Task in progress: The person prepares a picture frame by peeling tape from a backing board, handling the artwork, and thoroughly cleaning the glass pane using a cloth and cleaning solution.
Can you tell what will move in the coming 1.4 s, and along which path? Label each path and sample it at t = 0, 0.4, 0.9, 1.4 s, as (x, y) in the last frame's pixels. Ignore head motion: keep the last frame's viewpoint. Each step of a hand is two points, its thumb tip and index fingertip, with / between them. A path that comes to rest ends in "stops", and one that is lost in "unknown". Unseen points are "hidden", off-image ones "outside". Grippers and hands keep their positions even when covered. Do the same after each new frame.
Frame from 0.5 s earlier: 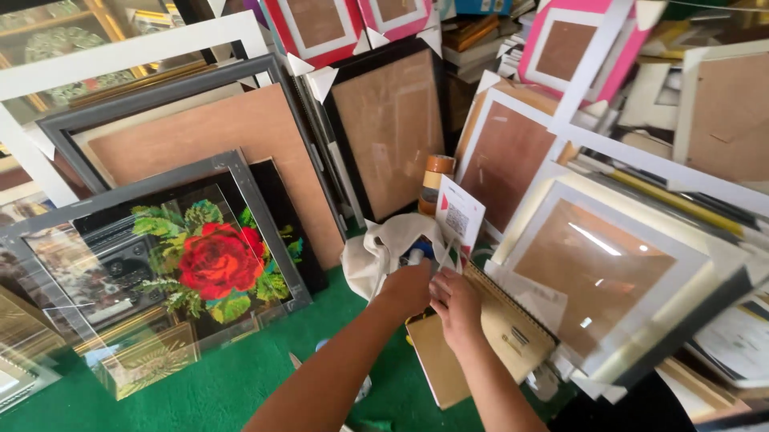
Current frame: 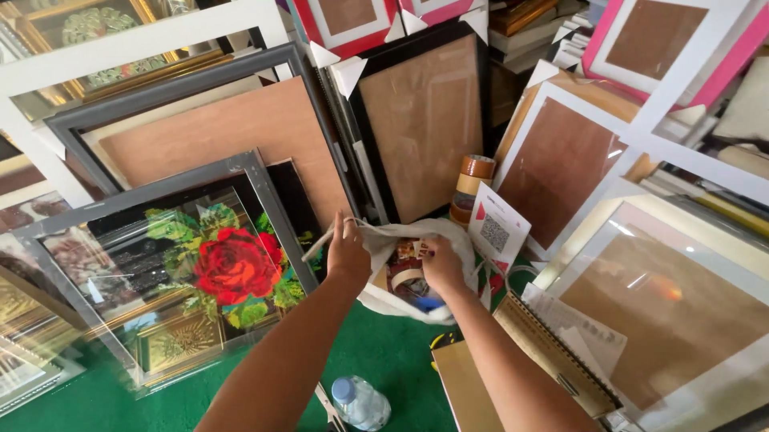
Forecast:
left hand: (373, 273)/(358, 256) (377, 258)/(381, 236) (507, 404)/(505, 372) outside
right hand: (425, 256)/(425, 243) (428, 242)/(430, 228) (490, 374)/(480, 357) outside

